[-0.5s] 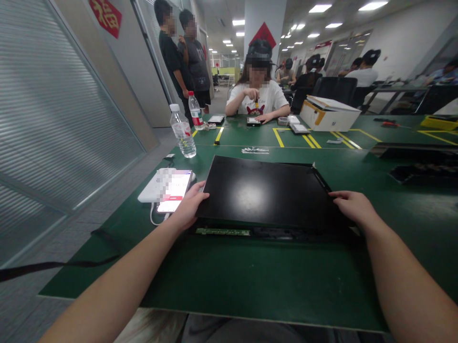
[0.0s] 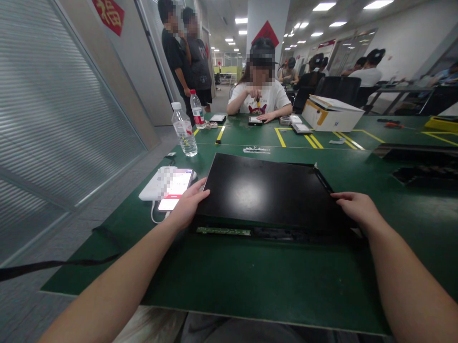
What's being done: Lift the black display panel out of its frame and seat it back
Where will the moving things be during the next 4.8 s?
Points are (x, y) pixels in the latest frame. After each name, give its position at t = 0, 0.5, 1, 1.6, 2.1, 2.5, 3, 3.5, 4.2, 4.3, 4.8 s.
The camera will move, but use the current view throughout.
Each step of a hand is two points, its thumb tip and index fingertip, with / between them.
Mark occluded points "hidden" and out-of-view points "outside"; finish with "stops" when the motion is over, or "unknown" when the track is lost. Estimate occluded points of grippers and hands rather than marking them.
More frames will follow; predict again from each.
left hand: (213, 192)/(215, 179) (211, 196)/(212, 186) (210, 201)/(212, 191) (210, 200)/(212, 191) (213, 202)/(211, 185) (215, 216)/(217, 199) (212, 223)/(220, 202) (212, 222)/(220, 206) (211, 223)/(220, 205) (211, 223)/(220, 206) (208, 198)/(210, 192)

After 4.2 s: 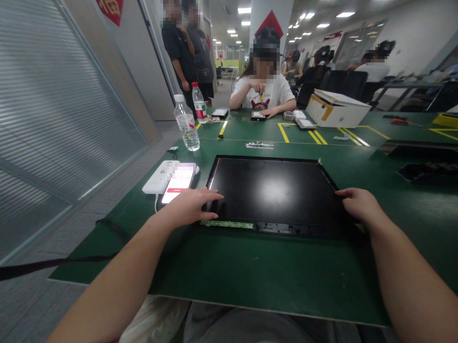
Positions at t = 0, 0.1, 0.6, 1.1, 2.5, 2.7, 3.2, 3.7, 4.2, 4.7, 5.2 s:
left hand: (215, 216)/(223, 199) (214, 216)/(223, 200) (212, 192)/(213, 187) (210, 196)/(212, 184) (204, 192)/(220, 184) (203, 191)/(219, 185) (215, 199)/(219, 188) (220, 214)/(223, 196) (213, 217)/(221, 197) (213, 216)/(232, 198) (207, 213)/(227, 200)
right hand: (346, 204)/(333, 195) (347, 204)/(334, 195) (344, 201)/(335, 195) (343, 201)/(335, 195) (342, 201)/(332, 197) (341, 201)/(332, 198) (340, 197)/(332, 200) (334, 200)/(328, 202) (336, 199)/(331, 201) (340, 199)/(331, 198) (341, 199)/(334, 196)

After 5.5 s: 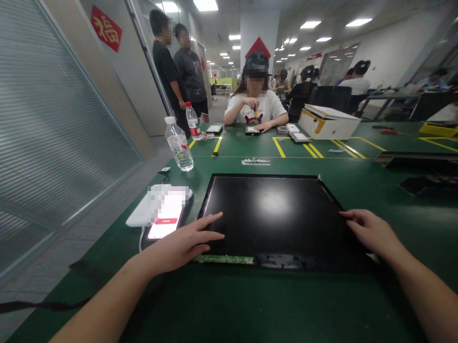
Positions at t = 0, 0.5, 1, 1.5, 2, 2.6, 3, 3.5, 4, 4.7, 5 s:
left hand: (202, 245)/(225, 238) (205, 225)/(213, 213) (197, 225)/(215, 214) (195, 224)/(208, 225) (200, 224)/(213, 214) (199, 222)/(211, 211) (204, 216)/(204, 204) (212, 223)/(205, 202) (214, 222)/(209, 205) (212, 219)/(208, 196) (211, 216)/(206, 194)

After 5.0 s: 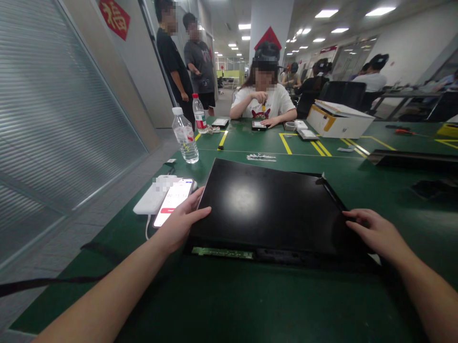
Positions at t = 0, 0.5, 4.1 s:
black display panel: (271, 203) (272, 202) (391, 196)
left hand: (216, 208)/(211, 186) (215, 209)/(211, 182) (225, 267)/(233, 220)
right hand: (347, 221)/(342, 216) (347, 217)/(343, 212) (415, 224)/(439, 223)

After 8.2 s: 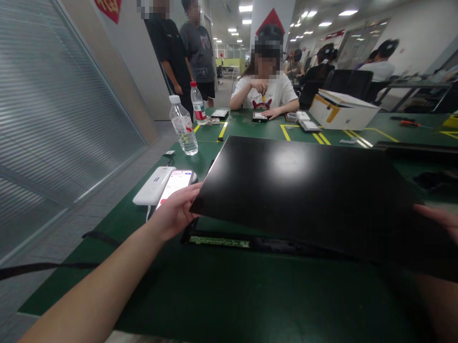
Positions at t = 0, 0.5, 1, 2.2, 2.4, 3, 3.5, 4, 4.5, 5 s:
black display panel: (308, 189) (263, 190) (262, 188) (268, 191) (268, 192) (271, 192) (271, 192) stops
left hand: (204, 193)/(214, 183) (180, 184)/(191, 173) (190, 184)/(197, 173) (203, 192)/(205, 179) (203, 193)/(206, 181) (207, 194)/(209, 184) (208, 195)/(210, 183) (210, 198)/(211, 186) stops
right hand: (402, 210)/(407, 209) (358, 209)/(343, 198) (363, 203)/(353, 191) (370, 196)/(349, 195) (370, 196)/(351, 195) (364, 201)/(351, 197) (361, 200)/(349, 200) (359, 199)/(347, 200) (354, 201)/(344, 201) (349, 202)/(341, 202)

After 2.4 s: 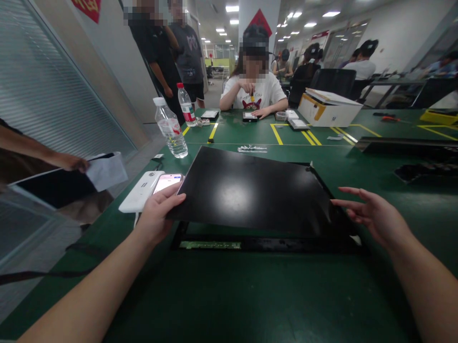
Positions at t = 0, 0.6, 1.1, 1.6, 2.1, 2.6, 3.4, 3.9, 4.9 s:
left hand: (192, 197)/(195, 184) (195, 198)/(199, 187) (197, 198)/(200, 186) (200, 201)/(201, 189) (201, 204)/(203, 192) stops
right hand: (355, 190)/(338, 190) (350, 196)/(338, 192) (347, 194)/(336, 195) (344, 194)/(334, 195) (341, 196)/(332, 196) (336, 197)/(329, 197) (335, 198)/(330, 199) (337, 199)/(332, 200) (335, 203)/(330, 202)

